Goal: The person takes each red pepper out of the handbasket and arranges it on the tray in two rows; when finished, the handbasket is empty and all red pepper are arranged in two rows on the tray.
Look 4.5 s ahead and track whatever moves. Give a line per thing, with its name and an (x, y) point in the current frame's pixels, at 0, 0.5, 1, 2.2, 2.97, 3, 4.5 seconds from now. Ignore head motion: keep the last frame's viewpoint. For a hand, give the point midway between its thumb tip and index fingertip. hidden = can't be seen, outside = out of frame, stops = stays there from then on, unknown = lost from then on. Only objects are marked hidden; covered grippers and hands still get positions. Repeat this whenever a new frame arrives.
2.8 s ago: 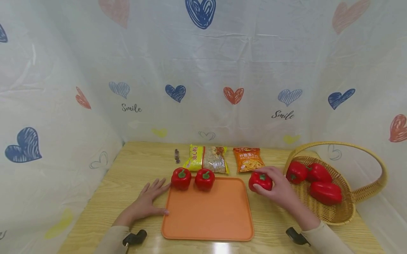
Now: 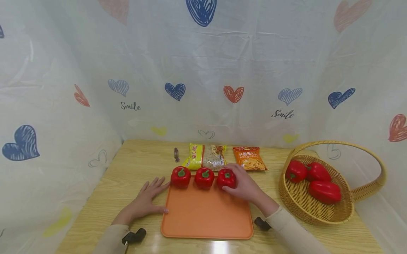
red bell pepper: (325, 191) (325, 191) (325, 191) (325, 191) (325, 191) (325, 191) (316, 190)
right hand: (221, 179) (227, 179) (235, 180) (279, 183) (310, 185) (311, 185) (317, 192)

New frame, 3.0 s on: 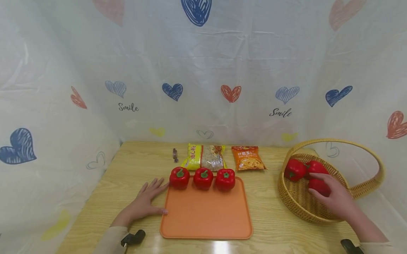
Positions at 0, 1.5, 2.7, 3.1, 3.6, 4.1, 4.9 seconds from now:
red bell pepper: (320, 187) (314, 188) (315, 186) (315, 186) (315, 186) (314, 186) (305, 185)
right hand: (310, 184) (316, 190) (317, 187) (314, 184) (310, 183) (310, 182) (299, 182)

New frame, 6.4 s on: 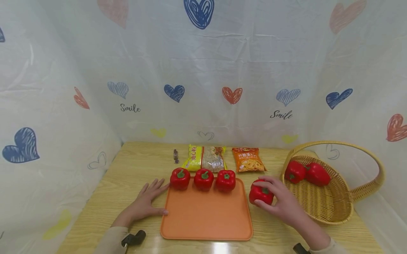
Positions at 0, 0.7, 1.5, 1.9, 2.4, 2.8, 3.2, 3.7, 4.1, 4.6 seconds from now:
red bell pepper: (261, 193) (243, 196) (220, 199) (209, 199) (196, 198) (191, 196) (184, 198) stops
right hand: (253, 196) (235, 199) (211, 202) (200, 202) (187, 201) (181, 198) (175, 201) stops

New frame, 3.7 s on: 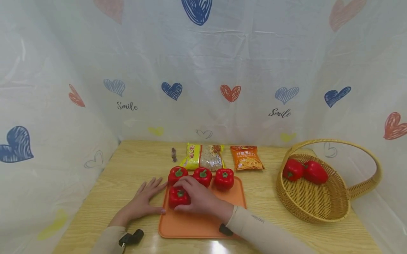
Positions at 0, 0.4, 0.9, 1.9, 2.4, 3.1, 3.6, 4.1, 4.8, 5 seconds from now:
right hand: (171, 200) (172, 200) (173, 199) (188, 195) (200, 193) (219, 192) (236, 189) (256, 185) (283, 178) (288, 176)

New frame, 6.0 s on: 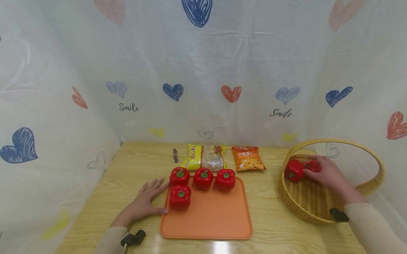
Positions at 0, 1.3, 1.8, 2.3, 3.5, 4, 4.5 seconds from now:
right hand: (307, 165) (312, 171) (314, 172) (315, 173) (318, 174) (317, 174) (314, 174)

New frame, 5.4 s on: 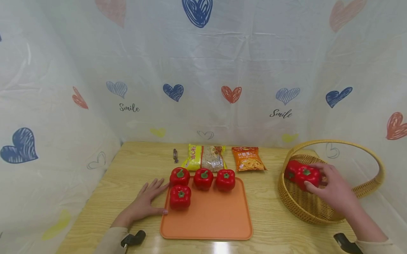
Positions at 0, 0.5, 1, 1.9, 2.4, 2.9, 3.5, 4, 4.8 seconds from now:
red bell pepper: (308, 176) (297, 179) (283, 184) (256, 190) (239, 193) (226, 195) (212, 198) (206, 198) (205, 198)
right hand: (307, 177) (297, 180) (283, 185) (255, 191) (238, 194) (225, 198) (210, 201) (204, 202) (205, 201)

